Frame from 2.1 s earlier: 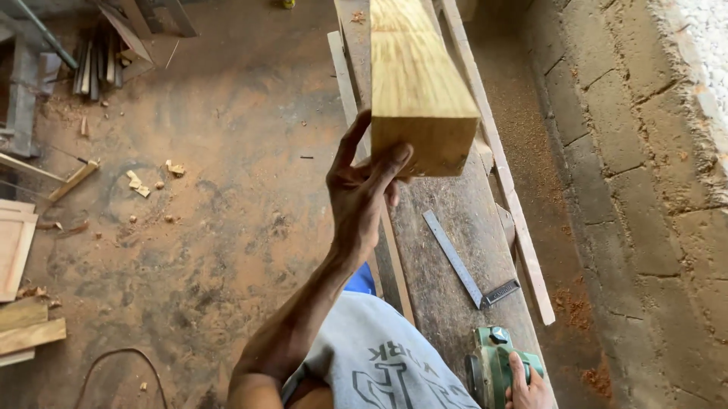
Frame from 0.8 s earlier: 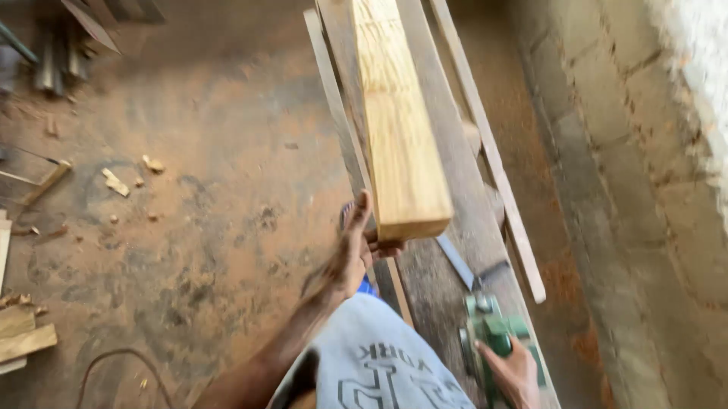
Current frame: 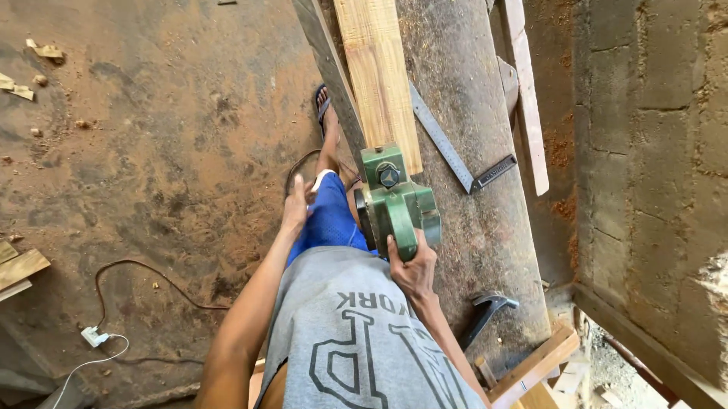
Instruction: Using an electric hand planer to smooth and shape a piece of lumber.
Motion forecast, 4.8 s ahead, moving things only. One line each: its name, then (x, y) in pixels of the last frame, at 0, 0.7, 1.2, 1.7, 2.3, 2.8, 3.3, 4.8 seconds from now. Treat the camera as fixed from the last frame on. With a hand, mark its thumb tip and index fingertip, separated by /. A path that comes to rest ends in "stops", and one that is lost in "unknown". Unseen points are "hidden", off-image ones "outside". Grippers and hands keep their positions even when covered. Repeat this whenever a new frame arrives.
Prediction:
green electric hand planer: (396, 207) (391, 135) outside (404, 143) (405, 171) (382, 43) (419, 93) outside
left hand: (298, 178)/(313, 184) (281, 191)/(299, 197) (267, 197)/(288, 202) (278, 196)/(294, 205) (277, 190)/(292, 198) (272, 192)/(288, 199) (285, 193)/(299, 200) (286, 183)/(300, 192)
right hand: (391, 237)/(401, 230) (383, 167)/(394, 163) outside (396, 174)/(407, 162) (396, 206)/(408, 195) (370, 76)/(382, 68) (409, 123)/(421, 108) (395, 20)/(407, 21)

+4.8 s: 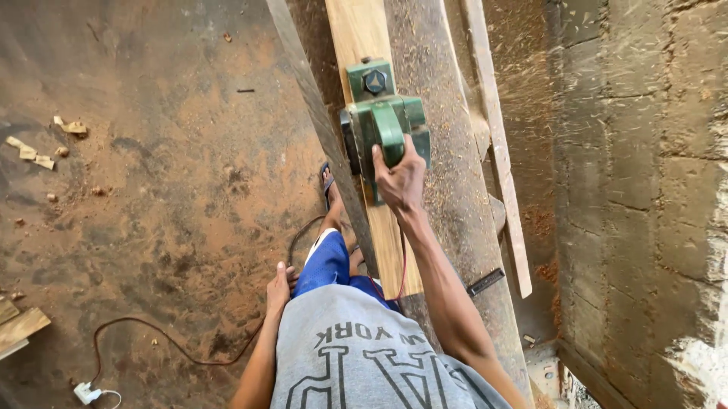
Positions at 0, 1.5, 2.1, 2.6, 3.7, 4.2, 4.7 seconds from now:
pale wooden lumber beam: (362, 45) hidden (301, 56) (297, 34) outside outside outside
green electric hand planer: (384, 123) (462, 278) (487, 305) (474, 288) hidden hidden (485, 264)
right hand: (377, 146)/(388, 144) (456, 269)/(457, 258) (492, 280)/(480, 290) (475, 272)/(474, 276) unknown

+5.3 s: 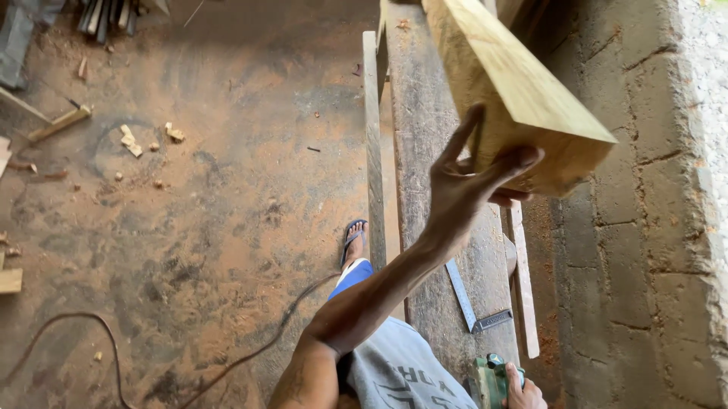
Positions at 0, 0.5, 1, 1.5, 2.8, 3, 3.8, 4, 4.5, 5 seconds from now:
pale wooden lumber beam: (510, 91) (461, 77) (429, 68) (424, 78) (398, 171) (398, 186) (427, 209) stops
green electric hand planer: (497, 383) (499, 383) (506, 388) (513, 389) (486, 396) (483, 397) (438, 313) (438, 306) (442, 268) (450, 233)
left hand: (524, 165)/(479, 107) (458, 143)/(422, 95) (430, 140)/(404, 96) (414, 132)/(403, 116) (366, 272)/(364, 278) (367, 276)/(372, 287) (389, 365)/(391, 359) (390, 381)/(394, 375) (393, 403)/(401, 393) (368, 376)/(372, 383)
right hand: (508, 384)/(505, 360) (501, 350)/(501, 381) (504, 349)/(503, 376) (507, 346)/(510, 372) (488, 403)/(485, 406) (483, 402)/(487, 401) (427, 341)/(434, 343) (428, 334)/(436, 337) (434, 293)/(440, 295) (442, 255)/(448, 258)

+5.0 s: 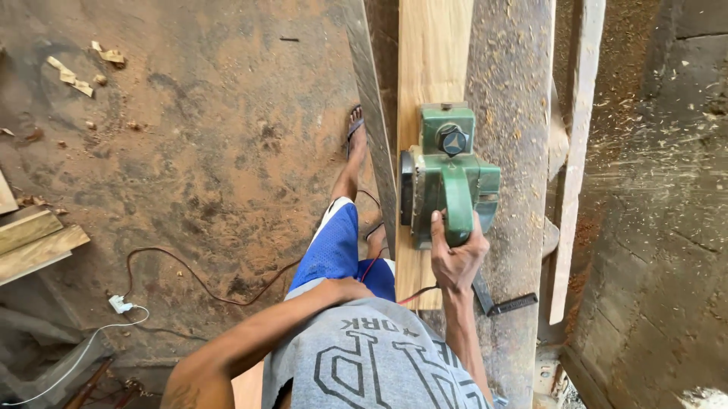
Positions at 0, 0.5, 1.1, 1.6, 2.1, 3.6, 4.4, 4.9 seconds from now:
green electric hand planer: (448, 176) (450, 101) outside outside (460, 103) (442, 199) (448, 171) (449, 157)
left hand: (374, 304)/(380, 304) (367, 269)/(359, 271) (368, 211)/(362, 220) (483, 290)/(489, 253) outside (394, 281)/(410, 272) (368, 298)/(367, 295) (365, 294)/(363, 294)
right hand: (438, 213)/(446, 214) (438, 137)/(447, 139) (444, 1)/(454, 3) outside (451, 120)/(462, 114) (432, 239)/(441, 236) (436, 214)/(445, 212) (437, 198)/(447, 197)

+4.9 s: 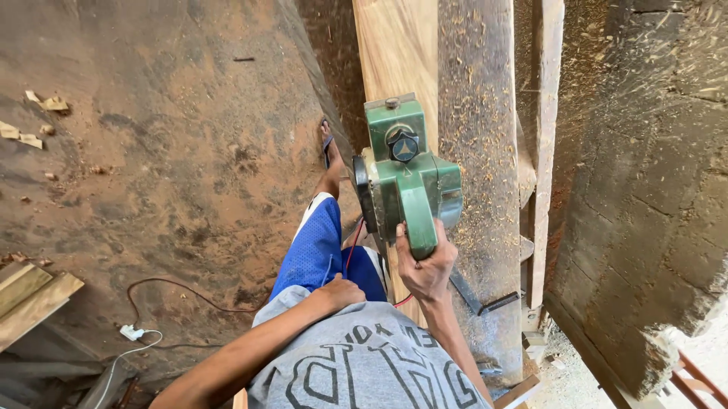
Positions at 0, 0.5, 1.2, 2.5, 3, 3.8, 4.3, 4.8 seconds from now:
pale wooden lumber beam: (398, 62) (398, 62) (398, 62) (263, 82) (382, 177) (402, 176) (397, 126) (359, 60)
green electric hand planer: (407, 180) (415, 131) outside (464, 234) (488, 221) (489, 218) (485, 232) (506, 264)
left hand: (357, 308)/(356, 307) (360, 299)/(353, 301) (367, 200)/(380, 201) (323, 186)/(326, 167) (336, 263)/(331, 214) (334, 271)/(345, 203) (333, 225)/(321, 177) (359, 174)/(367, 158)
right hand: (400, 228)/(411, 225) (409, 181)/(419, 176) outside (473, 273)/(485, 261) (497, 260)/(509, 245) (498, 257)/(512, 245) (491, 270)/(507, 258) (521, 288)/(515, 287)

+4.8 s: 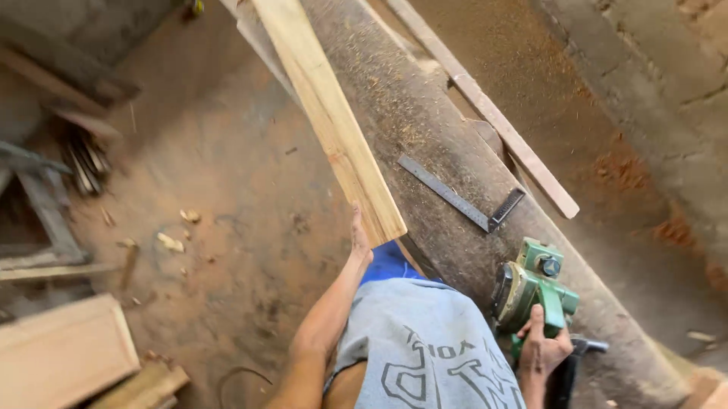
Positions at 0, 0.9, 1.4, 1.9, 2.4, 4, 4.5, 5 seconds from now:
pale wooden lumber beam: (330, 119) (329, 122) (333, 131) (348, 149) (329, 134) (338, 191) (320, 133) (293, 86)
metal try square with black handle: (453, 201) (453, 201) (453, 201) (453, 201) (447, 218) hidden hidden (449, 213)
left hand: (354, 205)/(369, 200) (363, 198)/(354, 184) (357, 196)/(355, 188) (351, 200)/(358, 195) (356, 197)/(337, 182) (374, 178)/(359, 154) (329, 197)/(300, 171) (328, 235)/(303, 228)

